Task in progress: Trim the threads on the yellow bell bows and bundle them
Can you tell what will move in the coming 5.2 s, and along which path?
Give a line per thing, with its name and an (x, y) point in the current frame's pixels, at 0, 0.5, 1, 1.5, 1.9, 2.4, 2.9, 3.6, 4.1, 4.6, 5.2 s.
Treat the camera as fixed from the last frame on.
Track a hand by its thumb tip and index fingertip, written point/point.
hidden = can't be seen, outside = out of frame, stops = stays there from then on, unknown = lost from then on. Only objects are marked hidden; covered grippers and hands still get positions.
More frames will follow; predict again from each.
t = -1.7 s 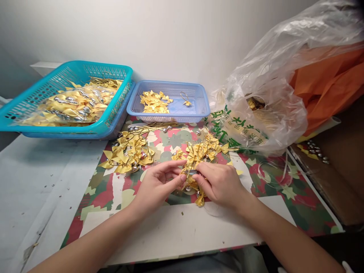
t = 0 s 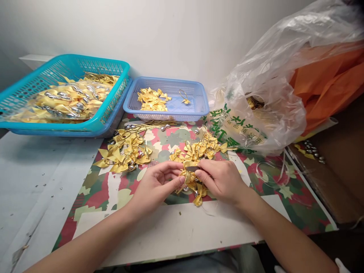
dark thread snips: (193, 168) (207, 157) (210, 164) (216, 161) (222, 157) (211, 158) (199, 127) (238, 88) (267, 79) (210, 123) (202, 120)
yellow bell bow: (188, 170) (188, 169) (188, 172) (180, 175) (54, 152) (82, 168) stops
yellow bell bow: hidden hidden hidden hidden hidden hidden (182, 132) (192, 117) (192, 116) (121, 136) hidden
left hand: (188, 178)/(185, 171) (185, 174)/(183, 166) (186, 173)/(184, 166) (176, 166)/(169, 165) (52, 159)/(50, 152) (68, 174)/(69, 165) (172, 119)/(170, 125) (199, 119)/(192, 119) (194, 116)/(189, 117) (118, 134)/(122, 136) (180, 141)/(181, 126)
right hand: (197, 169)/(205, 179) (205, 161)/(209, 168) (193, 168)/(193, 172) (200, 163)/(201, 171) (208, 156)/(207, 164) (198, 160)/(198, 159) (184, 128)/(186, 135) (192, 94)/(186, 111) (218, 98)/(214, 105) (198, 128)/(203, 134) (185, 125)/(188, 131)

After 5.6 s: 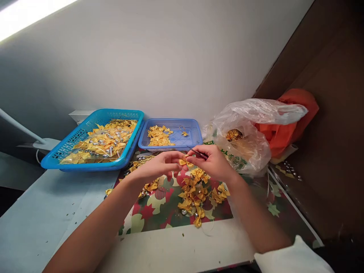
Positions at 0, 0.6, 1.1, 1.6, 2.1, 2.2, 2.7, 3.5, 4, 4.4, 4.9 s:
dark thread snips: (200, 154) (192, 145) (190, 150) (189, 149) (190, 149) (190, 149) (189, 149) (201, 156) (194, 151) (190, 150) (189, 151)
yellow bell bow: (184, 162) (183, 147) (183, 145) stops
left hand: (185, 168)/(187, 163) (181, 151)/(178, 150) (180, 150)/(176, 150) (182, 149)/(176, 150) (182, 149)/(178, 151) (182, 149)/(179, 151) (182, 150)/(178, 150) (178, 148)/(181, 144) (182, 150)/(173, 148) stops
right hand: (185, 158)/(188, 162) (192, 147)/(195, 158) (189, 152)/(190, 158) (189, 151)/(188, 161) (188, 152)/(189, 159) (188, 152)/(190, 159) (187, 151)/(190, 161) (192, 160)/(194, 160) (190, 155)/(192, 152) stops

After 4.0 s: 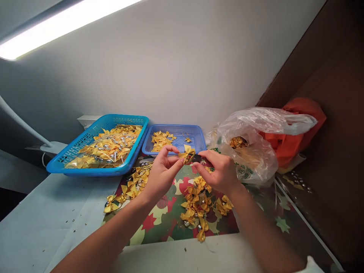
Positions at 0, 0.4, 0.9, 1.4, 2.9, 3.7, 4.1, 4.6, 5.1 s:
dark thread snips: (199, 159) (195, 157) (194, 158) (193, 158) (204, 162) (220, 155) (212, 164) stops
left hand: (188, 158)/(178, 155) (186, 158)/(177, 156) (185, 159)/(178, 157) (186, 158)/(177, 157) (188, 173)/(191, 169) (196, 166)/(194, 168) stops
right hand: (195, 163)/(196, 159) (195, 161)/(196, 158) (194, 161)/(194, 160) (193, 161)/(195, 162) (199, 167)/(202, 171) (212, 162)/(212, 160) (204, 171)/(206, 168) (201, 169)/(205, 172) (204, 169)/(208, 170)

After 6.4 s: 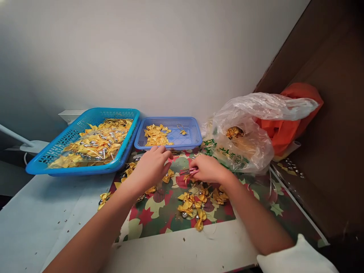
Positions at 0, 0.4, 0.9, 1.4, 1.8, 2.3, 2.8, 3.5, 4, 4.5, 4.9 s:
dark thread snips: (189, 171) (201, 146) (212, 140) (205, 152) (203, 156) (213, 145) (218, 143) (199, 154) (193, 152) stops
yellow bell bow: (188, 178) (189, 156) (187, 155) (187, 156) (166, 161) hidden hidden hidden hidden hidden hidden
yellow bell bow: hidden hidden hidden hidden hidden (196, 161) (196, 159) (186, 145) stops
left hand: (170, 162)/(172, 161) (188, 164)/(189, 159) (189, 159)/(184, 159) (188, 160)/(185, 158) (162, 160)/(165, 164) (192, 165)/(192, 158) (193, 164)/(191, 161) (185, 156)/(179, 157) stops
right hand: (193, 174)/(196, 177) (188, 154)/(194, 158) (199, 148)/(200, 150) (202, 156)/(210, 159) (206, 163)/(209, 160) (200, 150)/(213, 155) (203, 148)/(215, 154) (190, 158)/(201, 157) (190, 156)/(200, 157) (189, 157)/(199, 157) (188, 155)/(197, 159)

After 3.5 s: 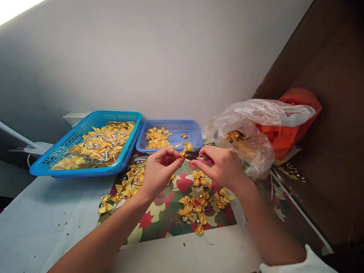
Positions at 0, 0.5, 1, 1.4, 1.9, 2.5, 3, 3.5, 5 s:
dark thread snips: (200, 157) (194, 155) (194, 154) (193, 155) (192, 156) (192, 156) (193, 149) (191, 150) (195, 155)
yellow bell bow: (187, 148) (186, 147) (186, 147) (186, 147) (185, 148) (185, 148) (186, 148) (185, 147) (167, 164)
left hand: (186, 159)/(180, 160) (185, 159)/(180, 160) (186, 159)/(181, 161) (186, 158)/(180, 160) (185, 158)/(181, 160) (185, 159)/(181, 161) (185, 159)/(180, 160) (184, 159)/(181, 160) (166, 167)/(164, 169)
right hand: (192, 161)/(202, 161) (191, 160)/(201, 160) (190, 160)/(200, 161) (189, 159)/(198, 162) (188, 159)/(198, 162) (191, 159)/(202, 164) (195, 152)/(201, 161) (194, 153)/(199, 163) (206, 167)/(200, 165)

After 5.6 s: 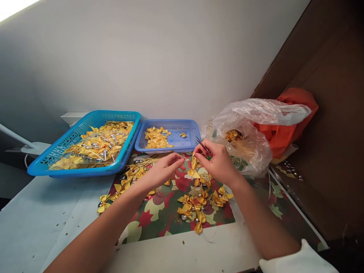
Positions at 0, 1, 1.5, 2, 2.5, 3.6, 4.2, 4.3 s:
dark thread snips: (203, 146) (200, 159) (197, 157) (197, 157) (202, 155) (193, 150) (203, 147) (203, 147)
yellow bell bow: (194, 168) (188, 157) (188, 157) (188, 157) (188, 156) (165, 163) hidden hidden
yellow bell bow: hidden hidden hidden hidden hidden (194, 161) (188, 167) (189, 167)
left hand: (186, 160)/(187, 163) (190, 161)/(186, 157) (189, 161)/(186, 158) (189, 160)/(186, 157) (188, 159)/(184, 150) (180, 183)/(178, 187) (186, 162)/(187, 162) (187, 163)/(188, 162)
right hand: (197, 153)/(203, 158) (197, 163)/(212, 167) (194, 161)/(207, 166) (195, 159)/(205, 167) (198, 160)/(210, 165) (202, 157)/(196, 157) (193, 153)/(204, 158) (193, 154)/(204, 158)

